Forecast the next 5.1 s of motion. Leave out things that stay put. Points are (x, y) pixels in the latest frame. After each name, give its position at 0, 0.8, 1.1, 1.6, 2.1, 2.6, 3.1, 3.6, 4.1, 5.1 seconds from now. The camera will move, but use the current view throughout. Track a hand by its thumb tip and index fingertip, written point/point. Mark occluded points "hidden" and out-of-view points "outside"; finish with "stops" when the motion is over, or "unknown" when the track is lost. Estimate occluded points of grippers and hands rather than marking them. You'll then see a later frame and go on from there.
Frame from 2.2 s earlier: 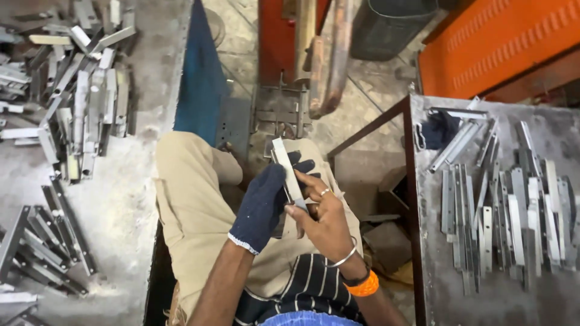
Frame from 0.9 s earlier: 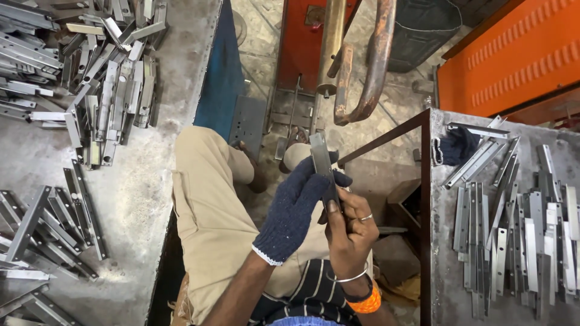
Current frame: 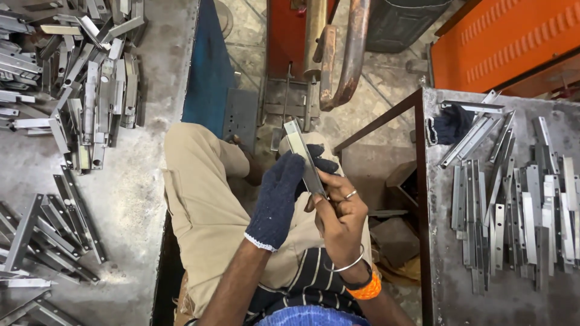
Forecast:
long steel channel with nested insert: (304, 161) (340, 153) (335, 145) (338, 143) (331, 96) (331, 106) (298, 134) (81, 215) (80, 210) (80, 210)
small bunch of short steel channels: hidden hidden hidden hidden hidden hidden hidden hidden (125, 129) (137, 129)
left hand: (297, 164)/(310, 165) (342, 154)/(363, 156) (336, 144)/(356, 150) (335, 127)/(359, 133) (328, 140)/(322, 105) (327, 151)/(322, 115) (275, 162)/(278, 140) (60, 233)/(34, 238) (127, 125)/(120, 119) (149, 137)/(146, 140)
right hand: (317, 197)/(317, 175) (351, 192)/(353, 177) (347, 182)/(349, 167) (345, 186)/(354, 154) (335, 149)/(345, 109) (334, 156)/(347, 117) (298, 186)/(307, 153) (213, 206)/(212, 182) (238, 200)/(235, 186) (225, 166)/(222, 152)

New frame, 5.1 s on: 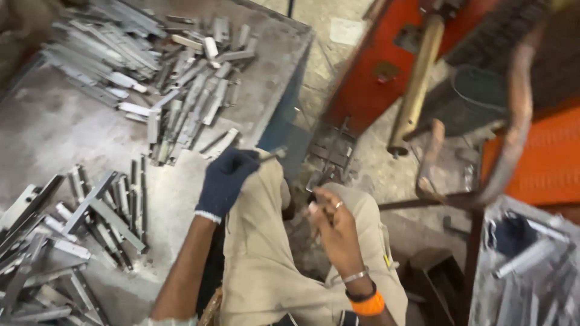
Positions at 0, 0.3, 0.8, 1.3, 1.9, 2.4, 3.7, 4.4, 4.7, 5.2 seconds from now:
short steel channel: (269, 156) (343, 213) (351, 222) (383, 238) (391, 237) (367, 224) (403, 229) (403, 231) (401, 227) (409, 229)
long steel channel: hidden hidden hidden (533, 324) (442, 264) (375, 237) (403, 235) (403, 238) (402, 234) (410, 236)
left hand: (249, 162)/(246, 163) (345, 222)/(345, 210) (341, 205)/(352, 208) (381, 226)/(389, 228) (390, 229)/(397, 225) (368, 227)/(375, 224) (392, 247)/(393, 232) (395, 240)/(401, 244) (398, 234)/(407, 238) (409, 240)/(423, 237)
right hand: (311, 212)/(310, 197) (359, 212)/(355, 211) (479, 248)/(482, 252) (523, 314)/(526, 317) (436, 270)/(452, 258) (375, 273)/(383, 238) (402, 271)/(411, 257) (402, 272)/(408, 255) (400, 274)/(409, 249) (406, 273)/(413, 254)

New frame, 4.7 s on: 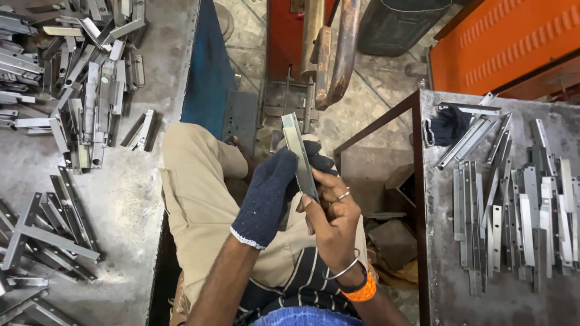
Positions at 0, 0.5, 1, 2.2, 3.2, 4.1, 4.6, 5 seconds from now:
short steel channel: (296, 152) (303, 151) (313, 154) (339, 140) (342, 120) (334, 132) (180, 185) hidden
long steel channel: (299, 158) (306, 158) (315, 161) (344, 137) (349, 91) (337, 110) (171, 180) (63, 227)
left hand: (293, 160)/(308, 162) (299, 161)/(317, 155) (308, 166)/(327, 161) (332, 135)/(354, 135) (328, 137)/(331, 121) (330, 163)/(317, 131) (169, 169)/(176, 168) (104, 185)/(100, 183)
right hand: (307, 198)/(311, 171) (313, 195)/(316, 175) (321, 197)/(324, 178) (341, 174)/(345, 159) (337, 142)/(352, 109) (331, 161)/(341, 133) (231, 207)/(237, 201) (220, 211)/(222, 199)

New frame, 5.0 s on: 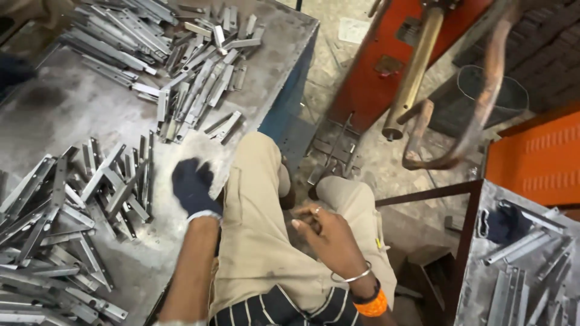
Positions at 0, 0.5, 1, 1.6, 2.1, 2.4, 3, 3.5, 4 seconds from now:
short steel channel: (227, 126) (228, 120) (228, 124) (253, 123) (365, 207) (380, 219) (365, 214) (369, 222) (365, 209)
long steel channel: hidden hidden hidden hidden hidden hidden (516, 304) (527, 291) (393, 214)
left hand: (191, 162)/(186, 160) (227, 130)/(222, 126) (223, 130)/(216, 122) (254, 128)/(241, 119) (367, 223)/(362, 193) (394, 232)/(391, 224) (391, 214)/(391, 217) (396, 223)/(399, 216) (382, 205)/(391, 202)
right hand: (295, 225)/(297, 214) (300, 219)/(302, 212) (300, 216)/(301, 209) (308, 210)/(307, 202) (382, 213)/(380, 205) (410, 228)/(404, 226) (504, 298)/(511, 302) (508, 301)/(516, 305) (391, 246)/(400, 219)

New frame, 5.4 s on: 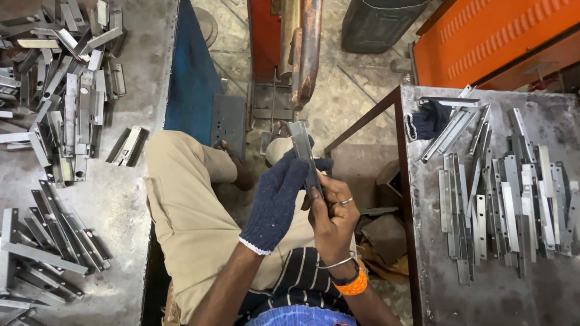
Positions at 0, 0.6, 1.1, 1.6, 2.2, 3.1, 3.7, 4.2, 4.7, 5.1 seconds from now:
short steel channel: (303, 156) (305, 156) (314, 149) (314, 154) (311, 127) (312, 146) (132, 166) hidden hidden hidden
long steel channel: (305, 160) (307, 160) (315, 149) (313, 150) (308, 102) (314, 133) (151, 168) (77, 241) stops
left hand: (302, 167)/(306, 158) (303, 162)/(316, 153) (308, 146)/(328, 145) (305, 143)/(327, 146) (291, 129)/(296, 120) (310, 179)/(298, 141) (153, 178)/(158, 175) (79, 196)/(68, 191) (124, 146)/(121, 150) (113, 143)/(109, 149)
right hand: (314, 193)/(318, 177) (315, 191)/(317, 173) (322, 184)/(326, 166) (317, 184)/(319, 166) (311, 154)/(320, 112) (317, 178)/(323, 141) (190, 217)/(191, 199) (183, 224)/(180, 209) (210, 210)/(209, 197) (214, 209)/(211, 196)

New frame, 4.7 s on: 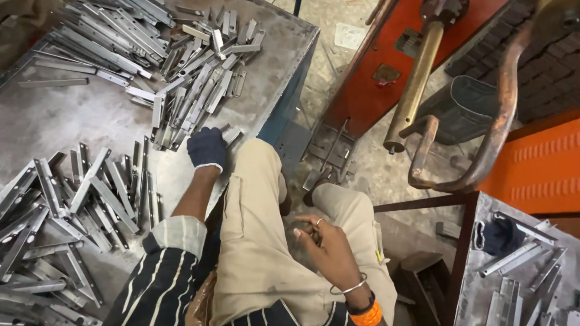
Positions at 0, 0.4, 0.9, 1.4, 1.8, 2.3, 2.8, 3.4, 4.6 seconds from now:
short steel channel: (227, 137) (218, 133) (366, 215) (369, 241) (374, 238) (369, 217) (364, 202) (368, 198) (371, 195)
long steel channel: hidden hidden hidden hidden (508, 321) (420, 230) (388, 211) (389, 206) (393, 206)
left hand: (220, 137)/(216, 140) (216, 132)/(210, 135) (362, 215)/(354, 213) (400, 249)/(401, 244) (408, 238)/(409, 232) (396, 218)/(402, 211) (380, 208)/(383, 211) (384, 209)/(391, 207) (389, 206)/(394, 211)
right hand: (297, 233)/(297, 220) (303, 234)/(302, 220) (381, 217)/(379, 208) (473, 272)/(472, 273) (492, 316)/(500, 321) (424, 254)/(431, 243) (395, 235)/(397, 221) (391, 234)/(395, 222) (392, 229)/(394, 225)

